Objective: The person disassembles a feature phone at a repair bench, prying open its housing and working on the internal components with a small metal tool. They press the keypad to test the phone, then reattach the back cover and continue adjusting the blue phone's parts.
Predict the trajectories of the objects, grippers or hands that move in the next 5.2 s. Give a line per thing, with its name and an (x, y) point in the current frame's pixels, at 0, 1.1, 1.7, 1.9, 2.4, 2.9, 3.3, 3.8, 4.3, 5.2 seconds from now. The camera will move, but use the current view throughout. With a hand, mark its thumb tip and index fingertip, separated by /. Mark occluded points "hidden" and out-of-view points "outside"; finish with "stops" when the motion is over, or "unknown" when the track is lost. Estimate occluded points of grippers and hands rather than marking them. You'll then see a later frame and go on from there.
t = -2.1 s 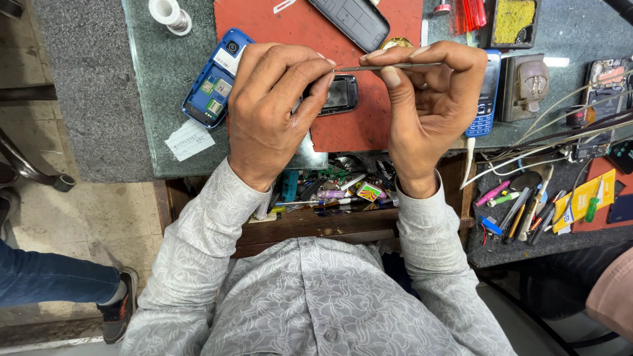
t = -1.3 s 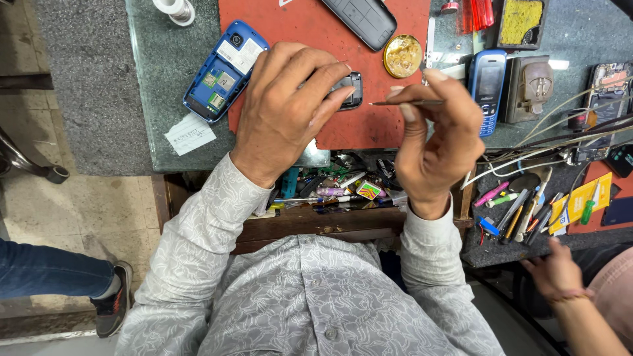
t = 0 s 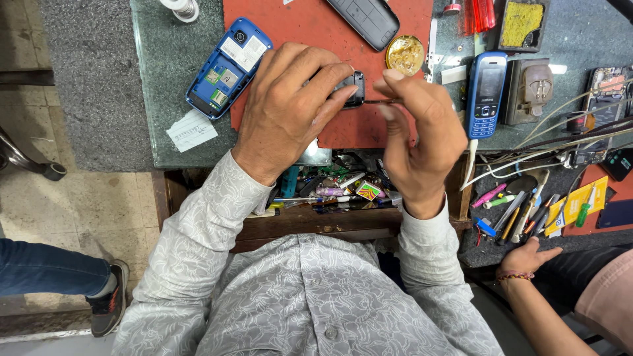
black keypad phone: (346, 90) (346, 88) (349, 87) (347, 87) (336, 81) (340, 88) (332, 103) (341, 113) (331, 107) (296, 125)
black phone back cover: (363, 16) (363, 16) (363, 16) (363, 16) (363, 16) (363, 16) (363, 16) (363, 16) (363, 16) (315, 96)
thin metal screwdriver: (391, 101) (385, 100) (383, 101) (377, 98) (383, 88) (385, 94) (384, 94) (465, 8) (457, 14) (445, 24)
left hand: (350, 91)/(347, 72) (349, 89)/(346, 72) (350, 91)/(348, 72) (348, 92)/(345, 71) (343, 94)/(345, 75) (344, 96)/(342, 77) (341, 105)/(336, 87) (343, 109)/(344, 92) (316, 82)/(328, 62) (244, 66)/(248, 47)
right hand: (386, 99)/(395, 78) (381, 96)/(387, 92) (394, 95)/(396, 97) (399, 106)/(397, 102) (385, 101)/(385, 102) (387, 96)/(389, 97) (379, 103)/(382, 104) (454, 46)/(483, 26) (400, 19)/outside (329, 131)/(329, 96)

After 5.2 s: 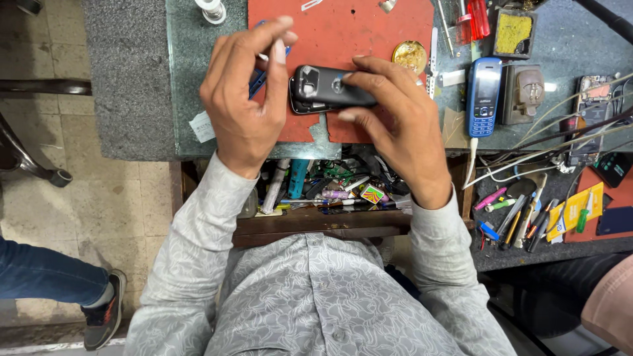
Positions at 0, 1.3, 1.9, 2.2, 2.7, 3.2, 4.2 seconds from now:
black keypad phone: (321, 104) (348, 88) (362, 88) (361, 91) (351, 97) (351, 103) (432, 105)
black phone back cover: (334, 86) (339, 85) (352, 81) (353, 86) hidden hidden hidden
left hand: (279, 47)/(285, 28) (324, 113)/(316, 81) (350, 100)/(345, 72) (351, 97)/(346, 75) (329, 78)/(330, 59) (327, 88)/(325, 67) (279, 100)/(259, 107)
right hand: (349, 114)/(352, 79) (360, 101)/(368, 64) (389, 91)/(392, 76) (384, 95)/(387, 79) (379, 98)/(380, 78) (375, 109)/(366, 91) (453, 95)/(461, 81)

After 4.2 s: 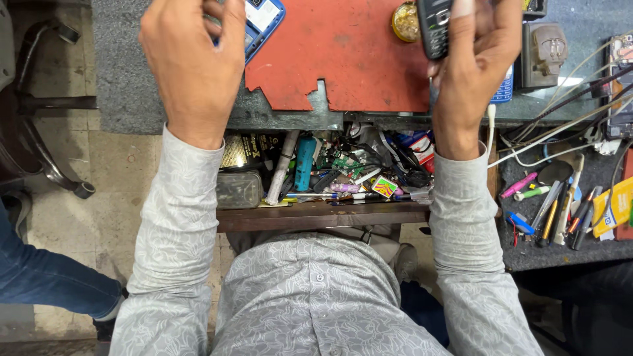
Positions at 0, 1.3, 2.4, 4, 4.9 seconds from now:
blue phone with open back: (257, 25) (286, 32) (340, 2) (310, 45) (314, 45)
left hand: outside/(230, 9) outside outside (332, 47)/outside (334, 45)/outside
right hand: (462, 1)/outside outside (358, 25)/outside outside outside

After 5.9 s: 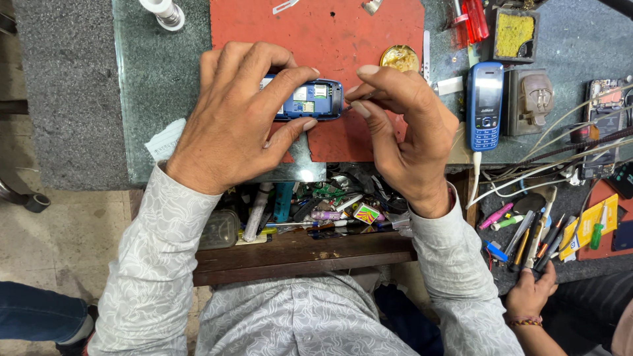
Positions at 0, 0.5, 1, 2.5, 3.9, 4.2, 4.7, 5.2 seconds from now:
blue phone with open back: (292, 100) (291, 98) (280, 99) (306, 94) (287, 91) stops
thin metal screwdriver: (371, 98) (366, 110) (372, 111) (376, 94) (375, 66) (372, 64) (355, 58) (359, 59)
left hand: (310, 130)/(311, 77) (310, 130)/(309, 76) (344, 136)/(350, 94) (344, 128)/(344, 99) (298, 56)/(297, 49) (296, 58)/(296, 54) (291, 63)/(289, 57) (302, 70)/(293, 65)
right hand: (360, 97)/(370, 68) (362, 105)/(370, 95) (356, 110)/(365, 92) (376, 92)/(393, 52) (375, 65)/(402, 22) (366, 64)/(391, 22) (347, 58)/(343, 19) (359, 55)/(355, 23)

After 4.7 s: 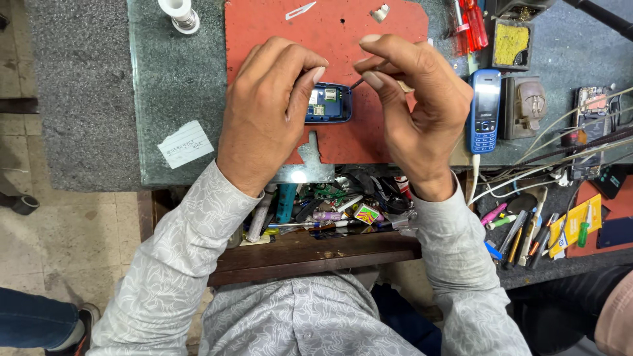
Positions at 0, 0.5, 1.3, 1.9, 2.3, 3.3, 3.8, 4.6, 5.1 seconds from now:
blue phone with open back: (314, 103) (318, 103) (333, 108) (334, 109) (367, 121) (367, 121) (367, 121) (326, 108) (296, 93)
thin metal screwdriver: (378, 69) (383, 71) (394, 68) (409, 66) (447, 70) (449, 74) (456, 71) (383, 104) (359, 102)
left hand: (315, 72)/(314, 66) (325, 79)/(317, 73) (331, 81)/(320, 80) (337, 94)/(336, 85) (360, 100)/(365, 95) unknown
right hand: (370, 69)/(371, 34) (381, 67)/(383, 38) (387, 72)/(394, 38) (407, 67)/(447, 34) (441, 67)/(483, 45) (446, 71)/(490, 46) (452, 68)/(498, 44) (378, 105)/(410, 72) (352, 102)/(375, 63)

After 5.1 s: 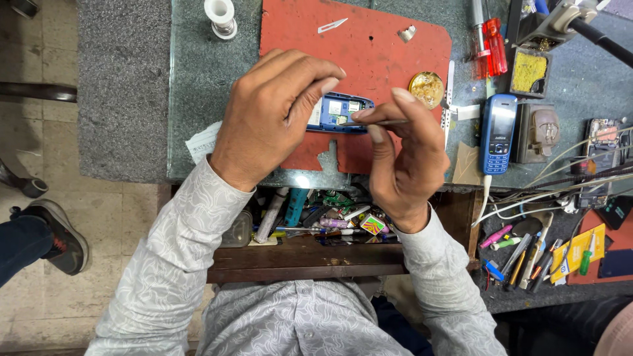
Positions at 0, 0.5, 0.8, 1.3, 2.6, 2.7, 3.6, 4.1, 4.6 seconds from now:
blue phone with open back: (328, 112) (317, 84) (326, 82) (338, 94) (301, 119) (301, 120) (320, 126) (304, 125) (319, 132)
thin metal screwdriver: (384, 123) (419, 76) (424, 75) (424, 87) (320, 120) (319, 121) (313, 119) (321, 123) (324, 118)
left hand: (329, 82)/(330, 74) (326, 114)/(326, 56) (325, 125)/(340, 57) (338, 136)/(354, 58) (307, 143)/(307, 102) (309, 143)/(306, 104) (312, 150)/(307, 99) (312, 150)/(308, 103) (310, 155)/(311, 103)
right hand: (376, 122)/(404, 89) (420, 77)/(469, 45) (421, 77)/(469, 49) (424, 87)/(475, 67) (301, 126)/(305, 112) (305, 125)/(306, 112) (311, 129)/(304, 103) (318, 131)/(301, 106) (327, 115)/(335, 74)

